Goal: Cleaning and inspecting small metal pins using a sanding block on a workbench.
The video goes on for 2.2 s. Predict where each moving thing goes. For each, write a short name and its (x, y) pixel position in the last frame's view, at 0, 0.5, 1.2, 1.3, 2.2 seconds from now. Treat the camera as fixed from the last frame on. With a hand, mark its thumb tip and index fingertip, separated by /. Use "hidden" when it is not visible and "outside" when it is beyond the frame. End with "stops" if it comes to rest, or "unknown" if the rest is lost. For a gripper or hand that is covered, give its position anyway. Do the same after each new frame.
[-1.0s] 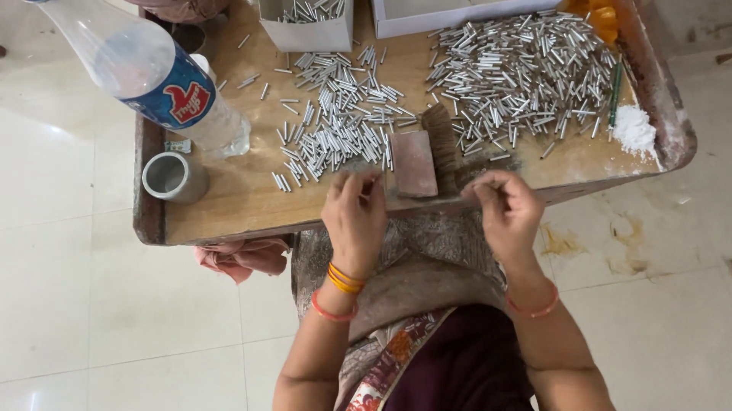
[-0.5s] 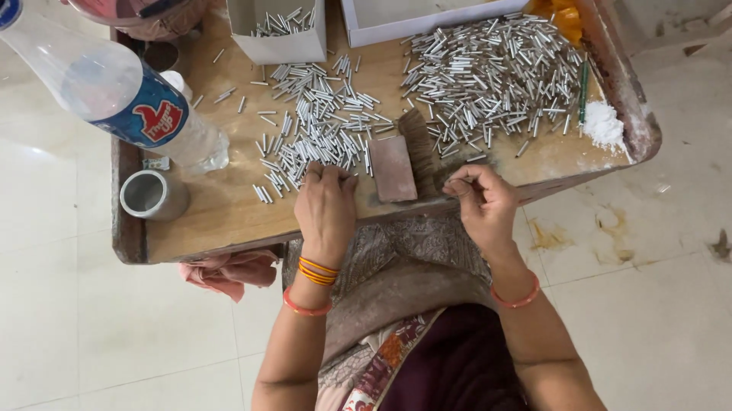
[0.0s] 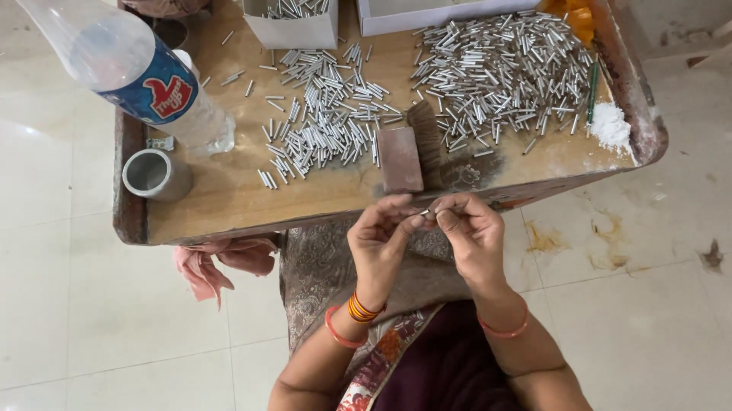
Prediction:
small metal pin: (424, 212) (418, 215) (408, 215) (400, 218) hidden
left hand: (417, 219)/(407, 197) (412, 220)/(367, 190) (397, 218)/(351, 195) (399, 220)/(352, 194) (429, 189)/(407, 144)
right hand: (441, 212)/(439, 208) (428, 213)/(430, 210) (415, 222)/(413, 212) (413, 220)/(411, 210) (475, 163)/(466, 126)

